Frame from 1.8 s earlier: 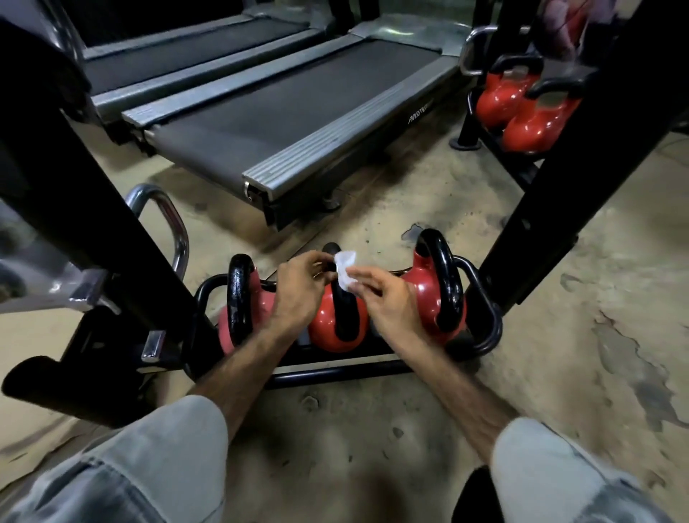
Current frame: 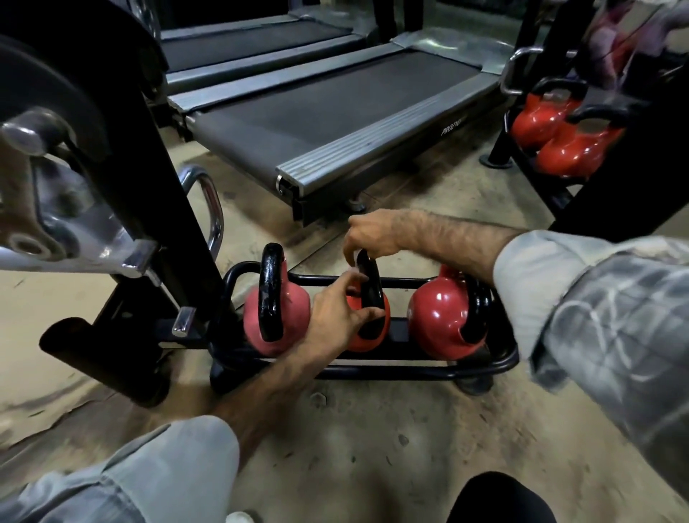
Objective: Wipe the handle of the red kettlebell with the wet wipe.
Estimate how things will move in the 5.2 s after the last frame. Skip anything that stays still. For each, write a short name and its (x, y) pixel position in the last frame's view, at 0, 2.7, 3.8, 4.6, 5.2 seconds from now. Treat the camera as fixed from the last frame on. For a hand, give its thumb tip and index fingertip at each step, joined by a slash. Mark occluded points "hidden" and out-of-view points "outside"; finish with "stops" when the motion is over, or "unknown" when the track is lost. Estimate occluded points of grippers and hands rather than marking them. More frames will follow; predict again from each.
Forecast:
white wet wipe: hidden hidden (351, 259) (449, 260) (494, 330)
left hand: (384, 311)/(368, 279) (376, 294)/(372, 264) (375, 300)/(369, 266) (382, 280)/(379, 269) (485, 282)/(491, 260)
right hand: (366, 252)/(353, 259) (357, 254)/(366, 255) (360, 271)/(345, 267) (465, 269)/(459, 248) (489, 335)/(489, 328)

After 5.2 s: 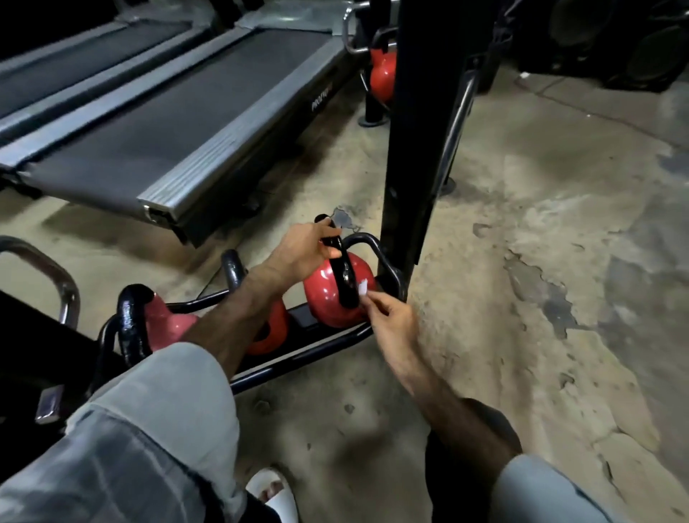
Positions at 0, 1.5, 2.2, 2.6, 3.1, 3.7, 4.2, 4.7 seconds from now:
white wet wipe: (363, 288) (359, 290) (339, 268) (337, 294) (324, 307) (327, 288) (330, 272) (342, 223)
left hand: (336, 250)/(339, 227) (333, 256)/(337, 231) (332, 251)/(337, 229) (328, 249)/(334, 230) (325, 246)/(332, 234) (310, 237)/(325, 235) (314, 242)/(331, 231) (328, 252)/(324, 221)
right hand: (359, 294)/(360, 287) (360, 293)/(354, 287) (349, 284)/(347, 266) (346, 297)/(344, 294) (343, 299)/(339, 302) (334, 289)/(343, 282) (344, 272)/(332, 267) (344, 245)/(342, 237)

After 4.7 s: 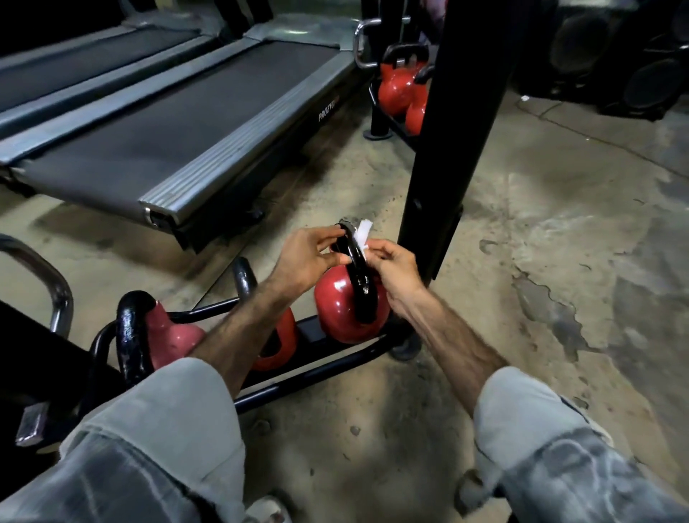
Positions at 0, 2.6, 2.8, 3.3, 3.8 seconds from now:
left hand: (349, 263)/(344, 230) (366, 255)/(351, 255) (363, 258)/(347, 249) (360, 250)/(344, 240) (363, 251)/(347, 224)
right hand: (363, 256)/(362, 248) (331, 239)/(336, 240) (338, 233)/(334, 242) (341, 254)/(333, 250) (347, 251)/(350, 237)

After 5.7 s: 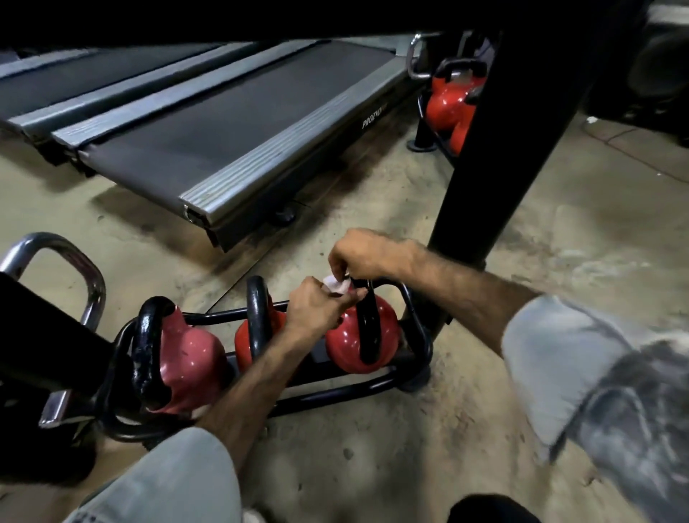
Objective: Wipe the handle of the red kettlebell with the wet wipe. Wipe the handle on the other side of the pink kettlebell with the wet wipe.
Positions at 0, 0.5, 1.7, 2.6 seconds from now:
white wet wipe: (337, 285) (349, 344) hidden outside
left hand: (369, 289)/(334, 300) (330, 315)/(326, 316) unknown
right hand: (348, 276)/(337, 283) (358, 339)/(353, 335) unknown

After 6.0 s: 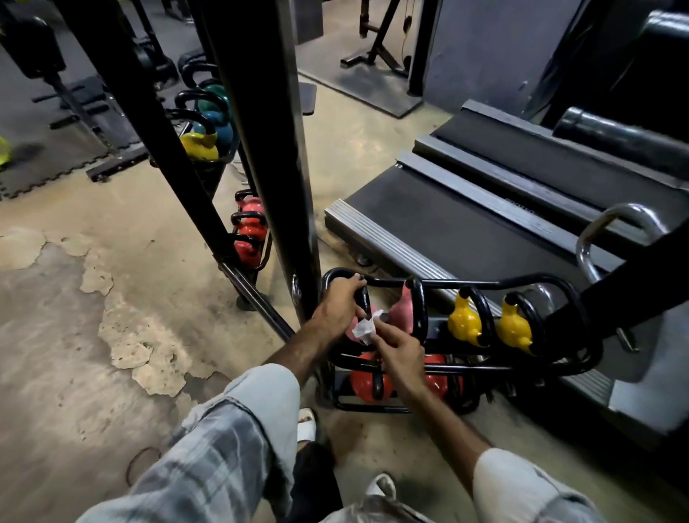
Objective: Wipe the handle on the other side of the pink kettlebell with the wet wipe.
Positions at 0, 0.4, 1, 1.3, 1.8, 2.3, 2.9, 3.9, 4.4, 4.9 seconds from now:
white wet wipe: (367, 327) (368, 331) (369, 324) (363, 311) (357, 305) (361, 314) (366, 294) (353, 272) (354, 282) (370, 273)
left hand: (363, 275)/(369, 289) (362, 283)/(364, 285) (356, 291)/(364, 287) (367, 341)/(365, 324) (372, 343)/(367, 330) (374, 340)/(367, 331) (360, 312)/(354, 294) (362, 310)/(370, 299) (373, 307)/(374, 293) (363, 310)/(365, 287)
right hand: (369, 333)/(370, 317) (370, 339)/(368, 328) (377, 334)/(373, 322) (372, 321)/(361, 314) (365, 301)/(354, 302) (371, 298)/(357, 306) (370, 296)/(366, 291) (361, 275)/(356, 275) (358, 279)/(350, 286) (370, 269)/(375, 288)

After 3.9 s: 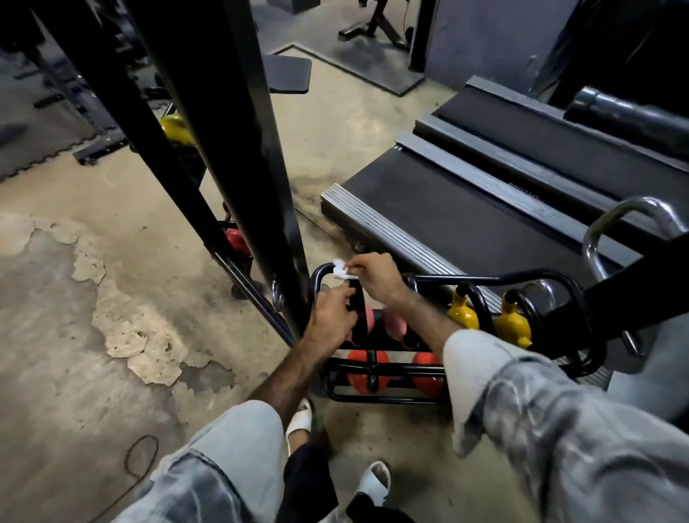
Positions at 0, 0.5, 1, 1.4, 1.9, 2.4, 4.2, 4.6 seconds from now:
white wet wipe: (343, 270) (344, 280) (362, 269) (366, 280) (438, 301) (421, 340) hidden hidden
left hand: (352, 311)/(361, 300) (363, 309)/(365, 293) (353, 312)/(355, 286) (361, 312)/(362, 283) (372, 301)/(378, 284) (413, 308)/(413, 296) (414, 288)/(416, 286) (419, 282)/(420, 280)
right hand: (351, 272)/(347, 272) (349, 278)/(340, 284) (362, 266)/(367, 285) (361, 291)/(349, 288) (442, 311)/(438, 302) (422, 342)/(421, 334) (395, 323)/(394, 316) unknown

